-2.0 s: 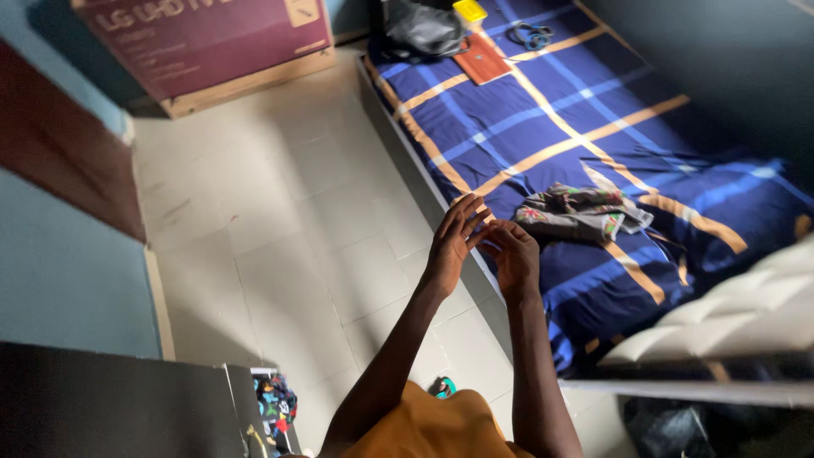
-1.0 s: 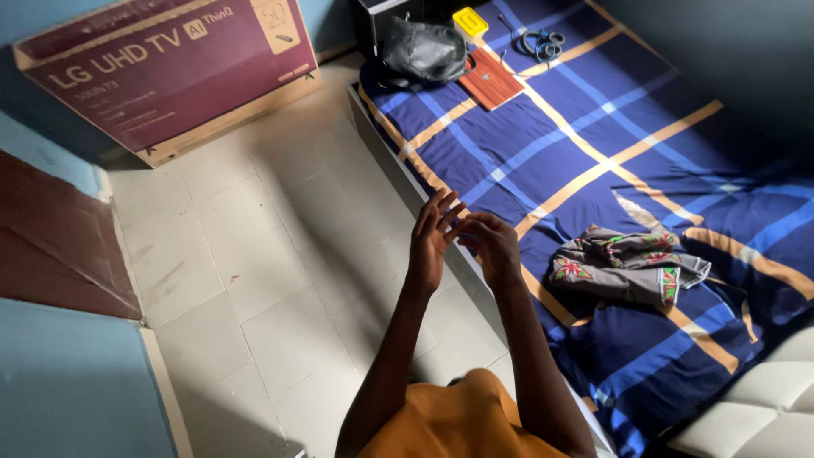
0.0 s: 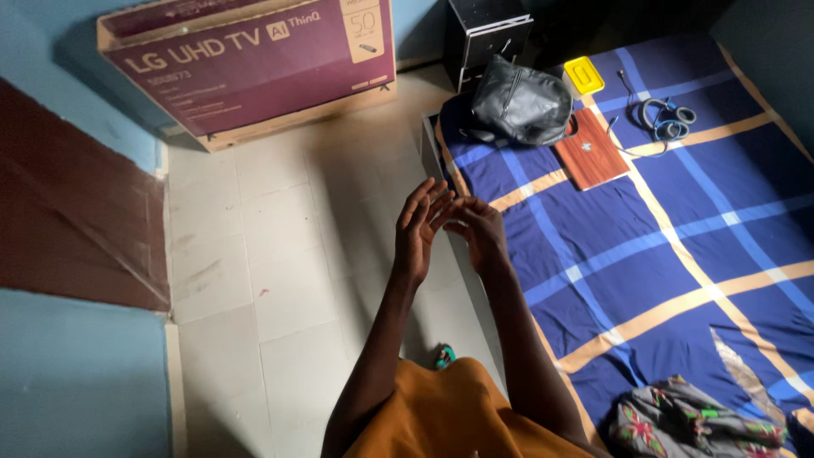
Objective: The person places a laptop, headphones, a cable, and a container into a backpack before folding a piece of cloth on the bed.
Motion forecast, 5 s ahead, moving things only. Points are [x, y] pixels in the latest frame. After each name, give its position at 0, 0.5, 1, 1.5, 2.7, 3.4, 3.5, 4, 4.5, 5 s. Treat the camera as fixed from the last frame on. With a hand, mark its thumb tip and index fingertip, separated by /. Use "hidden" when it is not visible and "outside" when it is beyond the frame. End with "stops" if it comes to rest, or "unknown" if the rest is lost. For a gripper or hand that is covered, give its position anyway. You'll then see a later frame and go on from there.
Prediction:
left hand: [423, 199]/[431, 180] [441, 89]/[453, 82] [401, 15]/[416, 13] outside outside outside outside outside outside outside
right hand: [457, 208]/[455, 207] [466, 116]/[468, 116] [428, 44]/[425, 46] outside outside outside outside outside outside outside

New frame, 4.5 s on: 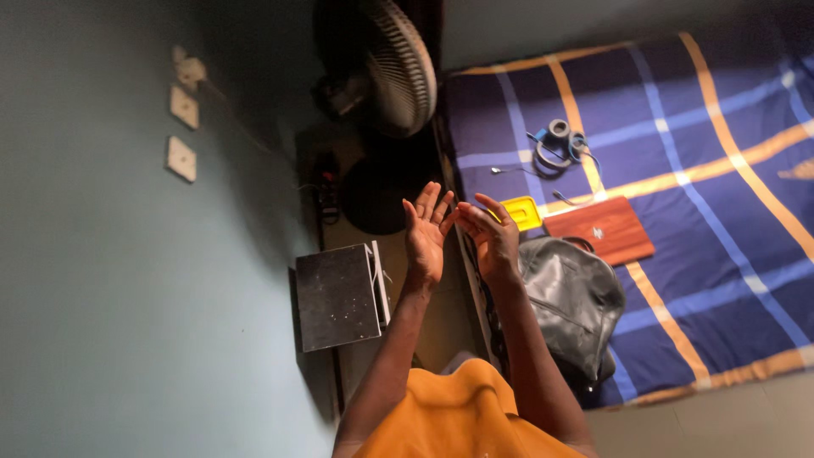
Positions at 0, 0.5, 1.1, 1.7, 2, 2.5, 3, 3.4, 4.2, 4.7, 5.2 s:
yellow-lidded plastic container: [519, 214] [519, 214] [519, 214] [514, 217] [508, 211] [469, 183] [381, 223] [334, 270] [310, 319] stops
left hand: [402, 204]/[432, 182] [460, 155]/[485, 149] [489, 154]/[500, 157] [472, 157]/[482, 163] [463, 160]/[473, 166] [440, 157]/[453, 156] [331, 228]/[347, 215] [281, 290]/[298, 272] [271, 340]/[282, 323] [268, 337]/[280, 322] [260, 251]/[278, 232]
right hand: [478, 208]/[478, 194] [533, 173]/[529, 167] [534, 199]/[530, 201] [509, 213]/[507, 221] [508, 214]/[509, 217] [478, 198]/[480, 201] [394, 237]/[402, 237] [349, 279]/[352, 278] [323, 319]/[328, 313] [322, 312]/[328, 305] [364, 267]/[367, 265]

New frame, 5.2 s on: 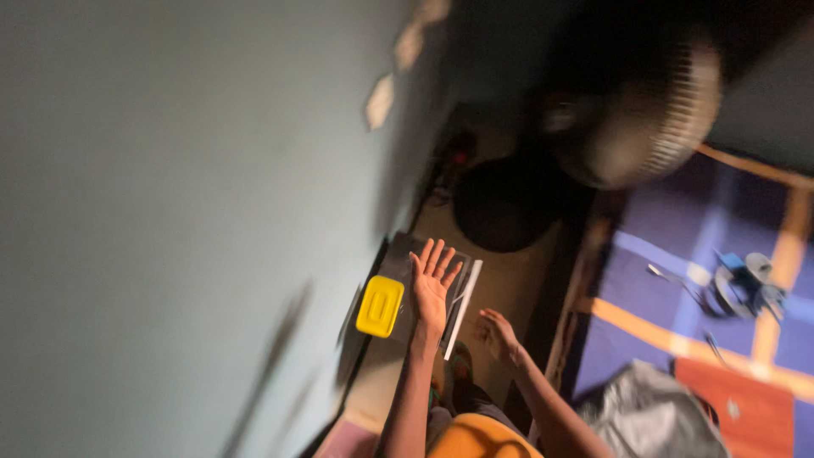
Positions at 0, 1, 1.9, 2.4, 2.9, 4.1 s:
wood-patterned HP laptop: [738, 410] [738, 410] [738, 410] [738, 410] [726, 411] outside
left hand: [412, 257]/[433, 240] [630, 311]/[649, 305] [712, 282]/[699, 285] [685, 281]/[670, 285] [683, 293]/[669, 297] [704, 300]/[688, 293]
right hand: [478, 308]/[478, 303] [627, 379]/[617, 364] [712, 335]/[708, 333] [721, 344]/[732, 340] [745, 432]/outside outside

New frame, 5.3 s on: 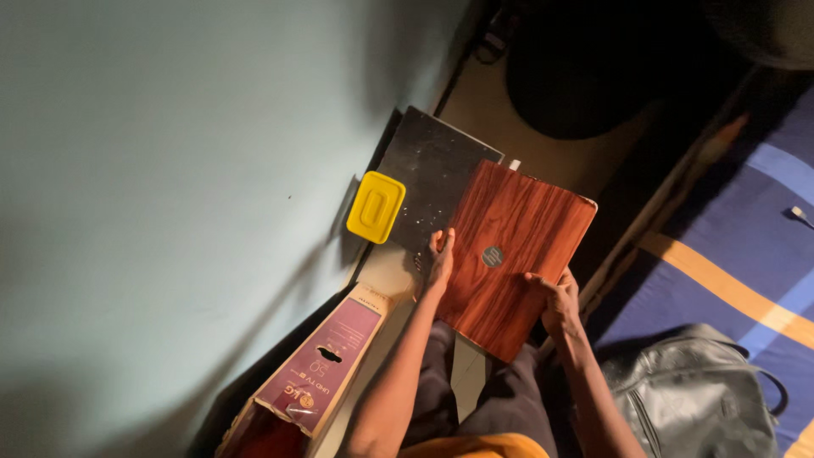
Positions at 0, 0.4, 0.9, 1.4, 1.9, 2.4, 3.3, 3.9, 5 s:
wood-patterned HP laptop: [511, 258] [470, 226] [465, 209] [461, 204] [461, 203] [467, 197] stops
black headphones: outside outside outside outside outside outside outside outside [471, 226]
left hand: [451, 230]/[437, 228] [428, 216]/[414, 211] [437, 204]/[414, 194] [449, 211]/[417, 195] [475, 229]/[455, 206] [560, 234]/[547, 209] [685, 255]/[685, 232] [705, 254]/[698, 230] [436, 226]/[430, 230]
right hand: [533, 276]/[541, 261] [484, 236]/[489, 227] [481, 219]/[487, 229] [480, 222]/[497, 227] [484, 241]/[517, 225] [669, 244]/[715, 239] outside outside [501, 209]/[504, 212]

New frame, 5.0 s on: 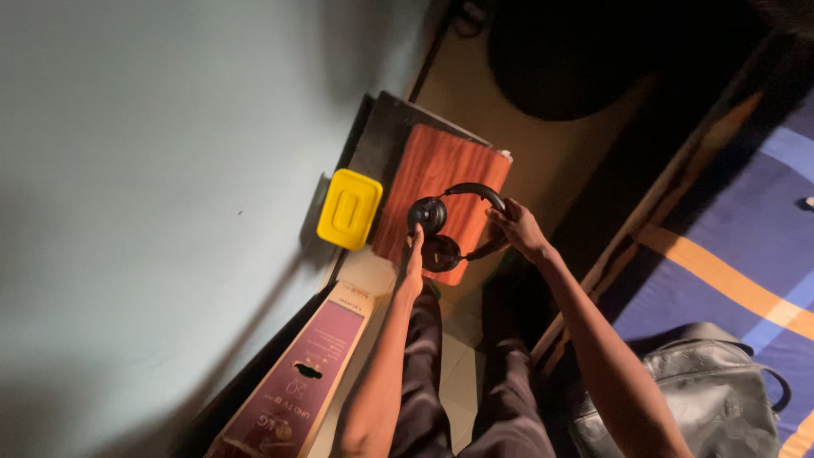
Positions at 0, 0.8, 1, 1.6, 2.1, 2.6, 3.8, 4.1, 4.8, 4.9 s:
black headphones: [455, 226] [441, 235] [449, 233] [436, 236] stops
blue cable: outside outside outside outside outside outside [785, 223] [654, 186] [441, 159] [447, 157]
short black USB cable: outside outside outside outside outside outside [711, 232] [622, 200] hidden hidden
left hand: [416, 228]/[410, 229] [417, 233]/[400, 224] [446, 230]/[434, 217] [634, 221]/[639, 204] [771, 253]/[783, 243] [807, 244]/outside [699, 270]/[686, 254] [590, 240]/[581, 236] [418, 252]/[419, 248] [411, 253]/[413, 249]
right hand: [489, 210]/[491, 212] [492, 246]/[497, 240] [543, 242]/[541, 236] outside outside outside [749, 247]/[777, 230] [631, 216]/[662, 187] [441, 191]/[428, 171] [450, 188]/[445, 179]

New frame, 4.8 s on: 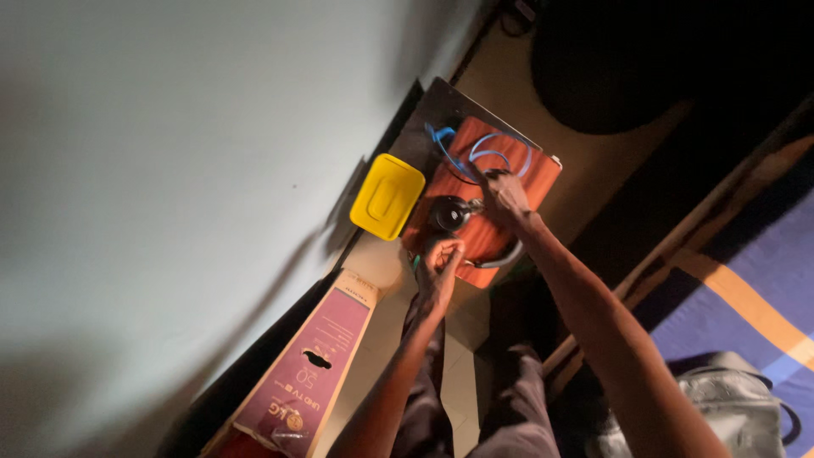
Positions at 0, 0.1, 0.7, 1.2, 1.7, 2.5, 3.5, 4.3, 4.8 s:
left hand: [459, 249]/[460, 244] [453, 249]/[453, 244] [462, 205]/[470, 188] [643, 222]/[671, 172] unknown
right hand: [484, 188]/[474, 166] [490, 186]/[484, 177] [519, 190]/[515, 176] outside outside outside outside outside outside

